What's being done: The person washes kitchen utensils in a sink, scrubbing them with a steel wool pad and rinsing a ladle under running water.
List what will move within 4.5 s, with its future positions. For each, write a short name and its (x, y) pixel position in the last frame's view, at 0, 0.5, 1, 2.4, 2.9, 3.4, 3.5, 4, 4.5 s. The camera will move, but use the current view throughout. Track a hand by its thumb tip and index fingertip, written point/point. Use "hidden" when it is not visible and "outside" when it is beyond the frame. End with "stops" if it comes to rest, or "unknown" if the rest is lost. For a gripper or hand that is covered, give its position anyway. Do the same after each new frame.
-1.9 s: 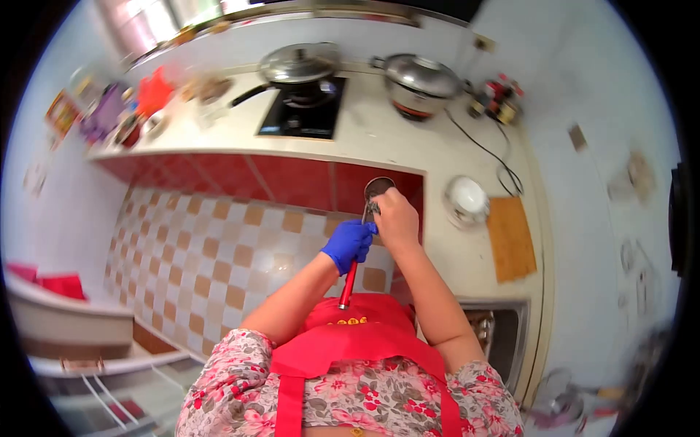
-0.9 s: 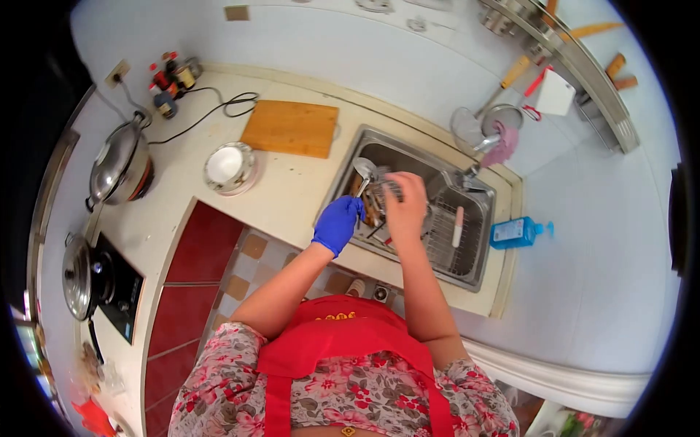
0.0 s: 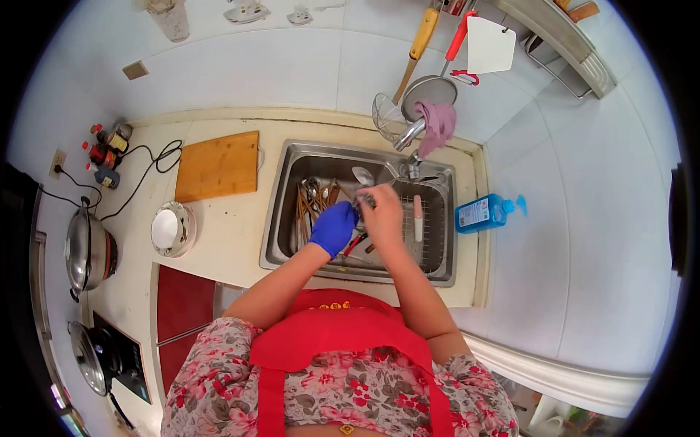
steel ladle with red handle: (349, 210) (336, 209) (310, 221) (290, 216) (298, 216) (301, 220) (306, 224) (321, 222) (317, 217)
steel wool scouring pad: (366, 204) (375, 189) (358, 215) (344, 212) (351, 197) (351, 199) (358, 206) (346, 208) (371, 207)
left hand: (351, 209)/(349, 212) (336, 209)/(335, 216) (335, 205)/(330, 218) (330, 209)/(325, 205) (339, 216)/(335, 212) (341, 221)/(333, 218) (344, 221)/(341, 217) (334, 190)/(333, 196) (334, 195)/(338, 201)
right hand: (364, 199)/(367, 192) (375, 178)/(379, 172) (352, 194)/(352, 188) (342, 208)/(343, 201) (346, 191)/(347, 185) (344, 186)/(350, 185) (354, 182)/(358, 182) (359, 187)/(359, 189) (380, 185)/(380, 182)

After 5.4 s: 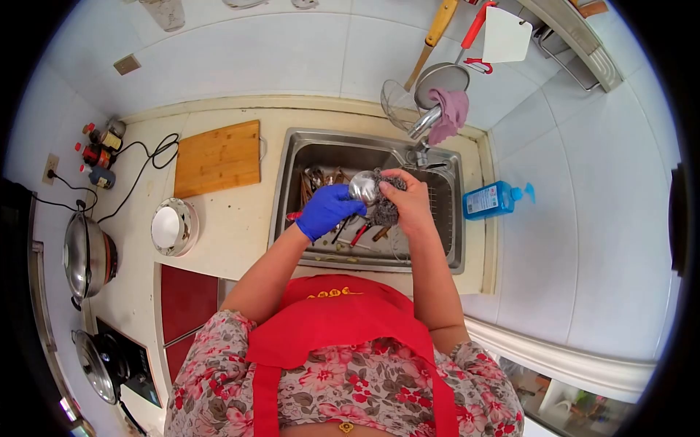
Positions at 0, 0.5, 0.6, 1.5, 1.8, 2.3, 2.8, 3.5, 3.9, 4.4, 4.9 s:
steel ladle with red handle: (332, 203) (330, 207) (335, 210) (354, 203) (370, 201) (373, 187) (364, 194) (349, 211) (331, 221) (331, 228) (334, 234)
steel wool scouring pad: (386, 200) (377, 206) (382, 206) (372, 205) (389, 201) (367, 215) (368, 220) (380, 224) (399, 184) (367, 228) (370, 232)
left hand: (360, 206)/(363, 204) (361, 205)/(362, 201) (365, 204)/(368, 202) (359, 204)/(360, 207) (358, 215)/(364, 224) (349, 211)/(346, 204) (350, 214)/(345, 212) (348, 218)/(348, 213) (333, 220)/(329, 220) (332, 231)/(328, 232) (338, 240)/(332, 239)
right hand: (383, 184)/(382, 175) (374, 179)/(378, 174) (382, 174)/(382, 173) (374, 178)/(376, 175) (402, 170)/(400, 169) (366, 189)/(366, 185) (371, 187)/(369, 185) (383, 194)/(384, 195) (397, 188)/(408, 177) (365, 221)/(360, 217) (371, 223)/(367, 216)

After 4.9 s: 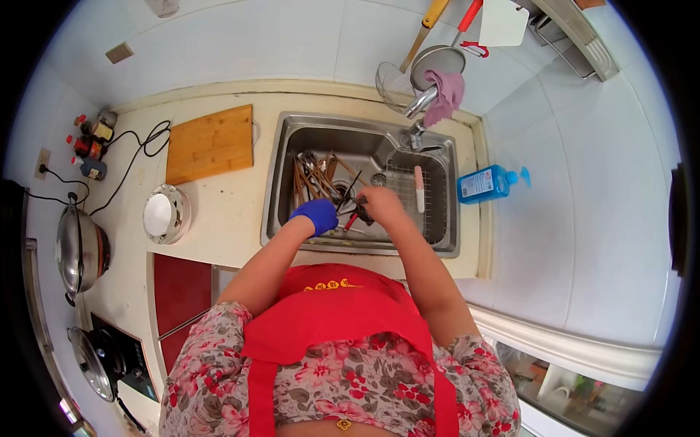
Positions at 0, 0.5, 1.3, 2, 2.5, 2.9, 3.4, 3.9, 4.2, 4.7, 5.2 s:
steel ladle with red handle: (329, 215) (322, 210) (316, 208) (343, 193) (370, 165) (378, 160) (386, 154) (376, 163) (362, 172) (351, 185) (345, 187)
steel wool scouring pad: (365, 213) (355, 196) (352, 193) (406, 216) stops
left hand: (333, 222)/(327, 221) (337, 215)/(333, 213) (337, 200)/(335, 199) (353, 172)/(354, 172) (367, 147)/(369, 146) (374, 141)/(374, 140) (384, 136)/(384, 134) (376, 140)/(381, 140) (372, 152)/(373, 154) (358, 169)/(360, 168) (358, 177)/(356, 177)
right hand: (366, 204)/(363, 198) (354, 195)/(356, 187) (355, 191)/(351, 186) (408, 192)/(413, 192) (432, 138)/(424, 145) (430, 144)/(424, 146) (430, 146)/(423, 147) (391, 141)/(387, 142) (371, 128)/(370, 128) (368, 136)/(364, 136) (360, 143)/(363, 144)

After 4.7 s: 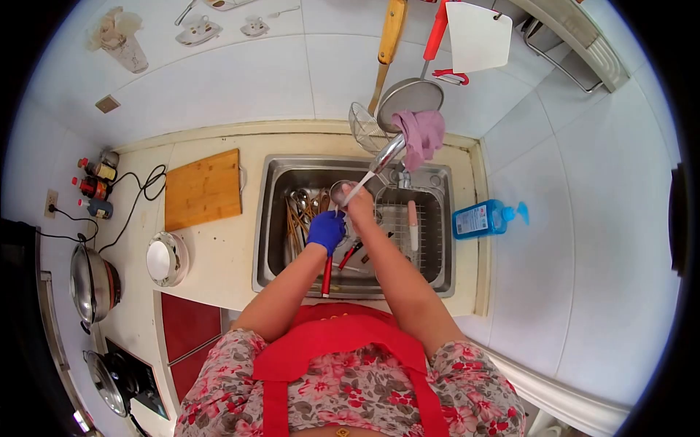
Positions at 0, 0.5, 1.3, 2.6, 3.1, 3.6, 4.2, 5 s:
steel ladle with red handle: (331, 235) (324, 240) (318, 229) (373, 210) (380, 223) (376, 223) (376, 214) (333, 197)
left hand: (338, 219)/(342, 216) (336, 229)/(335, 228) (336, 216)/(334, 217) (330, 188)/(326, 182) (348, 203)/(346, 195) (344, 198)/(342, 195) (349, 207)/(347, 184) (295, 200)/(297, 196)
right hand: (344, 186)/(341, 185) (336, 195)/(340, 193) (339, 195)/(331, 190) (354, 204)/(360, 207) (359, 215)/(363, 221) (358, 212)/(364, 216) (363, 210)/(361, 202) (342, 200)/(342, 197)

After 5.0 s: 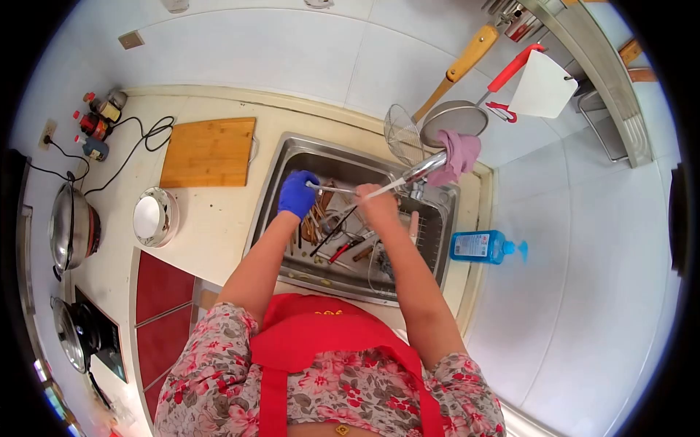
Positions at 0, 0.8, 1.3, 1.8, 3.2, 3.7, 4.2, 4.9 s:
steel ladle with red handle: (350, 192) (371, 207) (382, 218) (360, 207) (338, 205) (380, 217) (350, 224) (363, 226)
left hand: (310, 186)/(313, 182) (337, 200)/(342, 183) (344, 205)/(346, 201) (344, 188)/(348, 191) (344, 197)/(348, 184) (343, 209)/(350, 188) (337, 194)/(343, 189) (319, 226)/(306, 197)
right hand: (358, 198)/(359, 194) (374, 209)/(375, 206) (389, 221)/(387, 226) (358, 209)/(356, 216) (429, 202)/(429, 204) (376, 214)/(375, 209) (341, 219)/(345, 212) (363, 229)/(368, 223)

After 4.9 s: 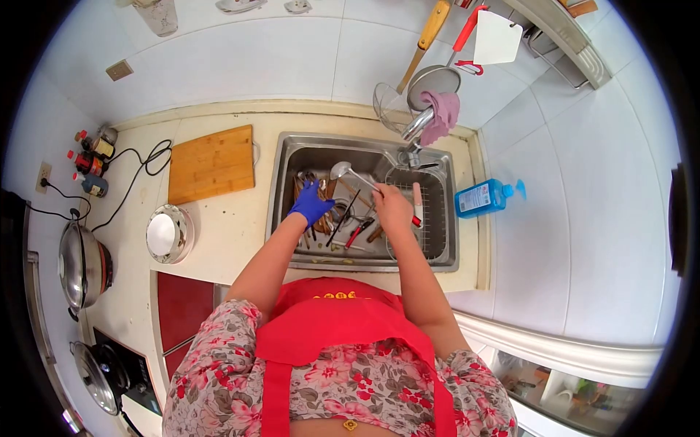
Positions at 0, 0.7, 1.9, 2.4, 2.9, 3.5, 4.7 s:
steel ladle with red handle: (375, 190) (377, 189) (380, 193) (378, 214) (375, 208) (362, 194) (374, 181)
left hand: (334, 203)/(316, 181) (331, 197)/(320, 183) (312, 178)/(323, 187) (318, 195)/(319, 196) (324, 197)/(325, 196) (337, 193)/(341, 193) (331, 193)/(332, 197)
right hand: (376, 193)/(379, 187) (377, 192)/(380, 187) (379, 192)/(375, 194) (377, 206)/(378, 205) (375, 202)/(369, 206) (362, 191)/(355, 195) (371, 182)/(371, 185)

